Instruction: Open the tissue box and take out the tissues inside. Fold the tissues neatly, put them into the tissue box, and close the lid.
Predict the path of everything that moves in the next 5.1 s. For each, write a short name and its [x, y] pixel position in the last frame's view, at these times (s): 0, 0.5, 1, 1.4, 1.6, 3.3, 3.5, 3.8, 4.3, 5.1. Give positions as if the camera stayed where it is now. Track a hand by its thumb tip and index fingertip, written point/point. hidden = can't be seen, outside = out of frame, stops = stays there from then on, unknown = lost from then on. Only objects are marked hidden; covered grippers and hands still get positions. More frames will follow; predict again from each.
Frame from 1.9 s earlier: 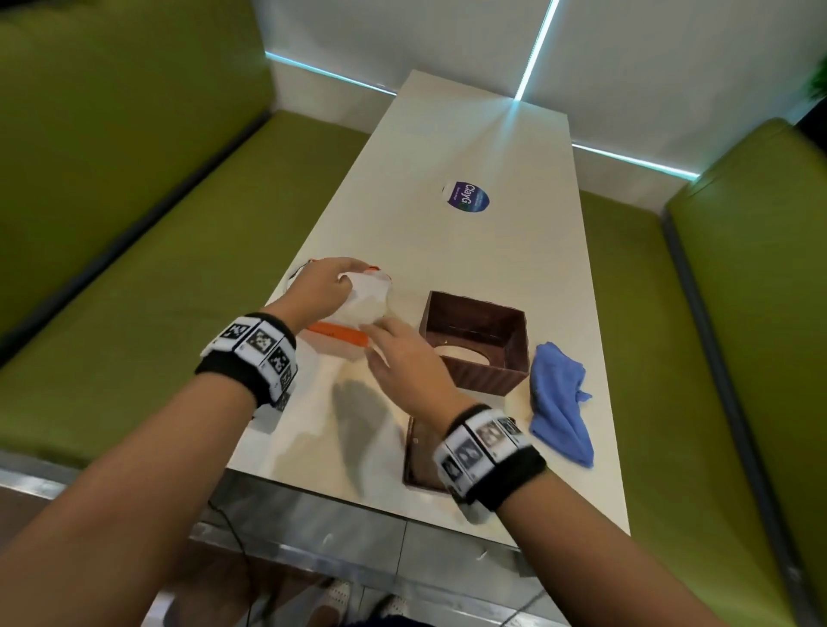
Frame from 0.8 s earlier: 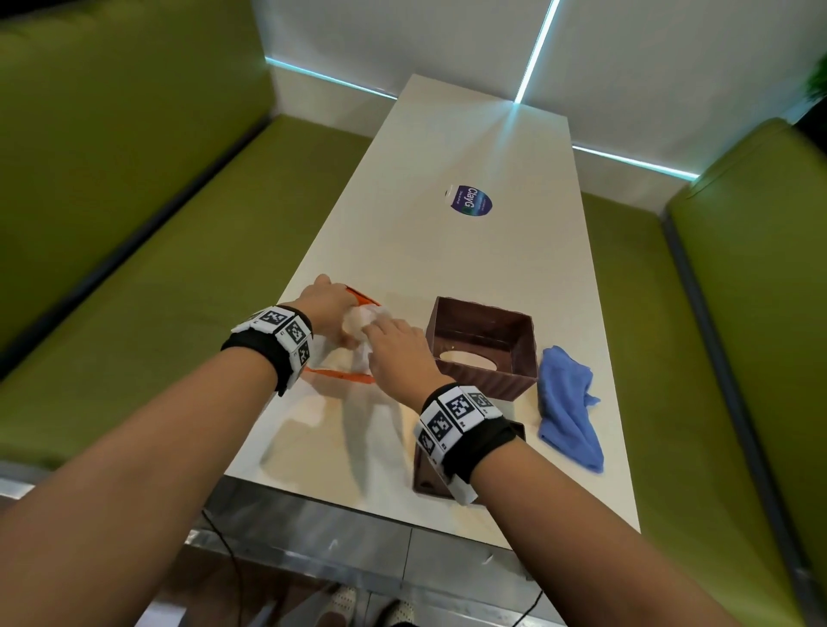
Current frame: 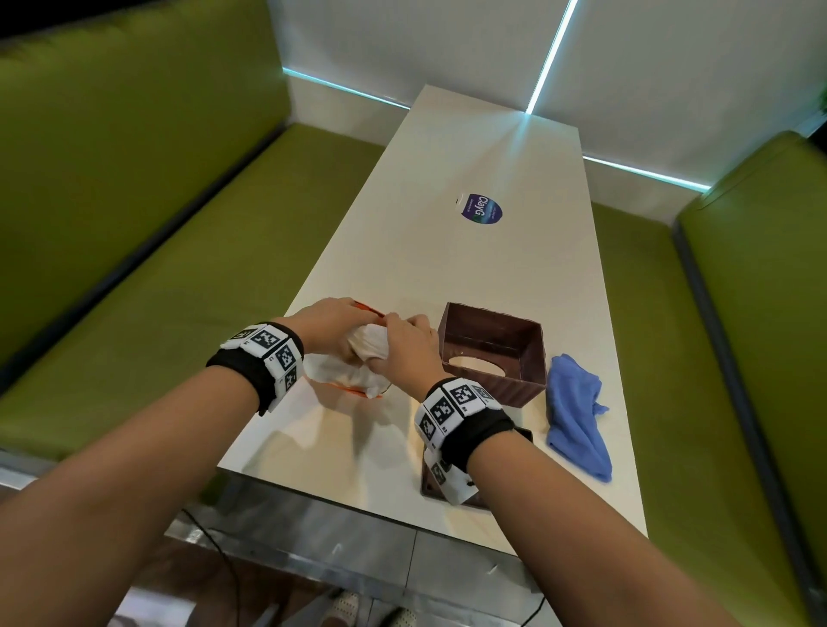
stack of white tissues: [368, 341] [365, 330] [361, 295] [380, 274] [401, 279] [501, 342] [498, 342] [496, 348] stops
stack of white tissues: hidden hidden [353, 346] [353, 346] [353, 346] [353, 346] [353, 346] [353, 346] [366, 349] [383, 346]
orange plastic tissue wrapper: [345, 363] [355, 350] [355, 350] [355, 350] [355, 350] [355, 350] [355, 350] [355, 350] [355, 350] [358, 342]
left hand: [363, 361]/[381, 331] [345, 346]/[357, 320] [349, 280]/[333, 227] [357, 243]/[337, 215] [381, 245]/[354, 228] [471, 354]/[468, 330] [489, 346]/[485, 326] [477, 342]/[479, 317] [362, 316]/[382, 317] [366, 360]/[352, 353]
right hand: [370, 357]/[383, 328] [373, 351]/[381, 328] [380, 314]/[409, 293] [402, 274]/[408, 265] [437, 264]/[446, 273] [511, 360]/[518, 345] [514, 347]/[511, 335] [501, 361]/[500, 353] [395, 358]/[383, 340] [372, 376]/[370, 363]

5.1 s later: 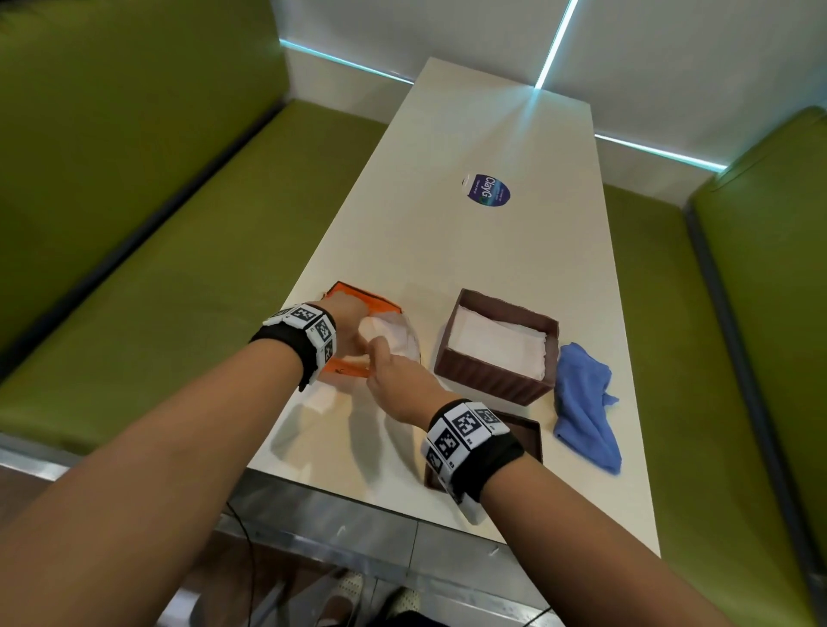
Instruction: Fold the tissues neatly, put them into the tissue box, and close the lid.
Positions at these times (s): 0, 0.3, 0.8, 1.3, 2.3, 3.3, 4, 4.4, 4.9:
stack of white tissues: [386, 335] [382, 329] [375, 319] [381, 279] [439, 278] [473, 313] [464, 326] [464, 332] [458, 317]
orange plastic tissue wrapper: [360, 332] [353, 341] [347, 356] [356, 330] stops
left hand: [369, 350]/[354, 342] [372, 356]/[367, 342] [353, 341]/[361, 316] [355, 286]/[351, 262] [437, 271]/[434, 256] [480, 285]/[457, 277] [453, 279]/[457, 274] [458, 285]/[462, 286] [474, 292]/[410, 255]
right hand: [376, 367]/[373, 353] [358, 353]/[361, 316] [371, 329]/[384, 316] [388, 287]/[401, 271] [465, 296]/[468, 275] [491, 314]/[480, 296] [475, 325]/[478, 306] [470, 342]/[476, 307] [488, 332]/[479, 312]

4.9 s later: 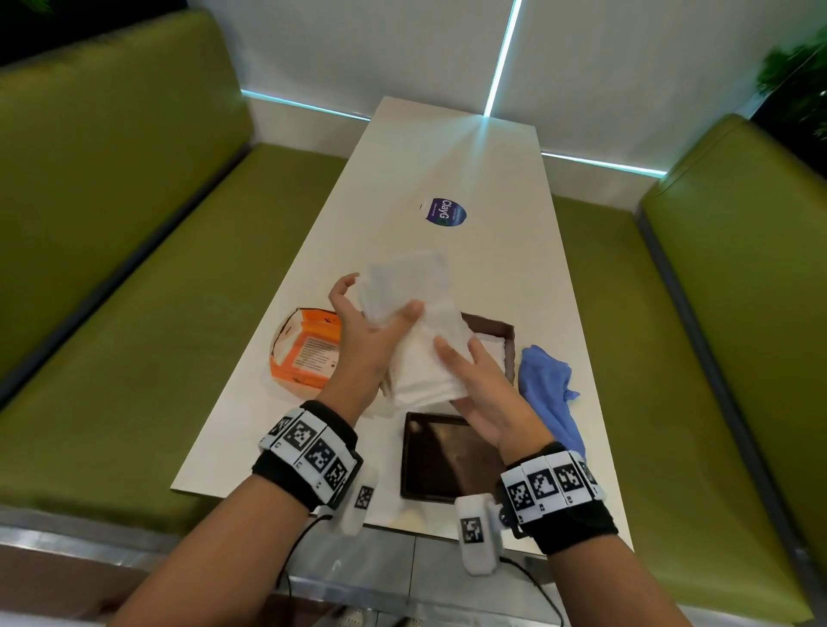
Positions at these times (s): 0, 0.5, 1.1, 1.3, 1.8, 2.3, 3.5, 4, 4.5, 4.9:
stack of white tissues: [413, 330] [430, 323] [446, 347] [463, 333] [471, 341] [458, 346] [449, 349] [450, 349] [451, 349] [458, 347]
left hand: [420, 304]/[361, 276] [402, 285]/[394, 287] [391, 319]/[385, 309] [424, 313]/[439, 304] [436, 331]/[450, 316] [422, 347]/[428, 336] [416, 349]/[423, 346] [413, 352]/[419, 343] [405, 348]/[417, 344] [440, 354]/[447, 330]
right hand: [437, 339]/[431, 322] [457, 328]/[453, 308] [483, 342]/[506, 305] [494, 329]/[476, 304] [499, 346]/[489, 315] [486, 353]/[475, 334] [476, 364]/[463, 328] [478, 362]/[476, 354] [490, 364]/[484, 357] [487, 349]/[479, 331]

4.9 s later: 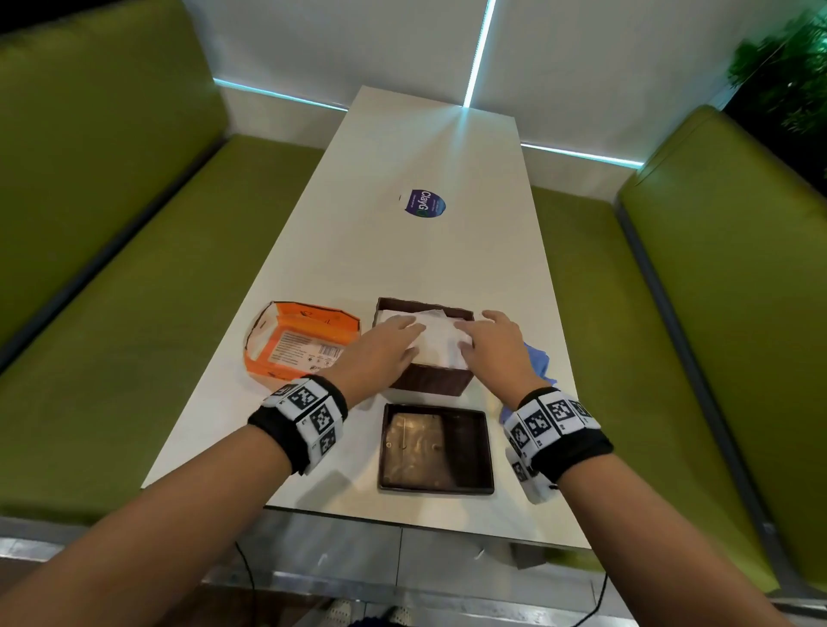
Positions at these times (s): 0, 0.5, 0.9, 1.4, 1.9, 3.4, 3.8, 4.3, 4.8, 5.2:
flat dark brown box lid: [435, 449] [433, 453] [429, 431] [436, 325] [426, 330] stops
left hand: [416, 345]/[423, 321] [390, 523]/[394, 503] [413, 395]/[415, 393] [405, 303]/[391, 274] [391, 307]/[370, 286] [403, 301]/[381, 307] [413, 309]/[384, 312] [413, 307]/[379, 298] [406, 300]/[399, 316] [406, 302]/[392, 291]
right hand: [463, 339]/[456, 322] [434, 442]/[429, 428] [476, 458]/[480, 445] [480, 309]/[488, 307] [470, 318]/[478, 316] [452, 310]/[473, 326] [456, 313]/[476, 322] [460, 311]/[479, 315] [448, 309]/[459, 324] [454, 318]/[468, 307]

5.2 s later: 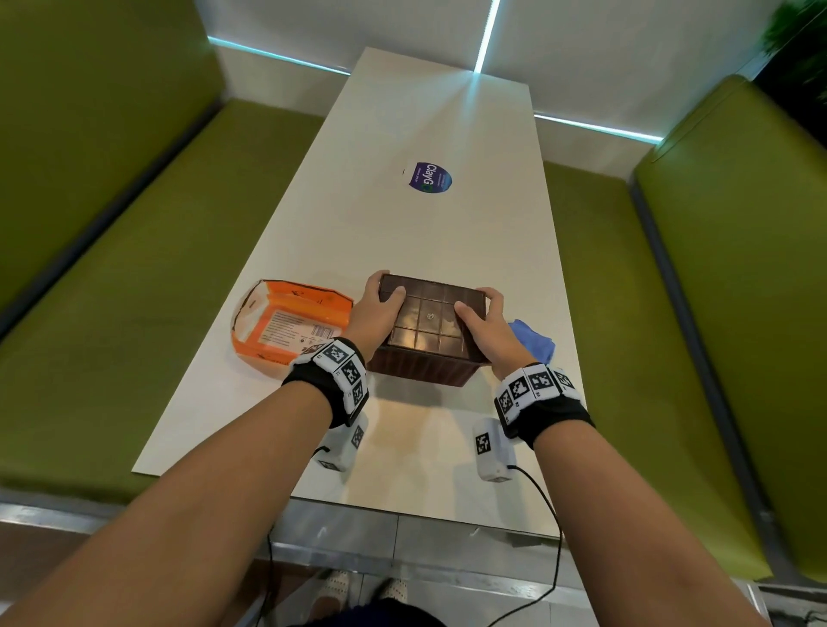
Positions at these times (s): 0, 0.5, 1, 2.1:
brown woven tissue box: [425, 348] [425, 346] [454, 330] [429, 333]
flat dark brown box lid: [430, 315] [428, 316] [456, 325] hidden
left hand: [407, 284]/[393, 272] [408, 284]/[399, 309] [423, 287]/[403, 267] [419, 347]/[397, 307]
right hand: [457, 302]/[473, 291] [455, 299]/[484, 290] [497, 306]/[475, 312] [473, 323]/[464, 307]

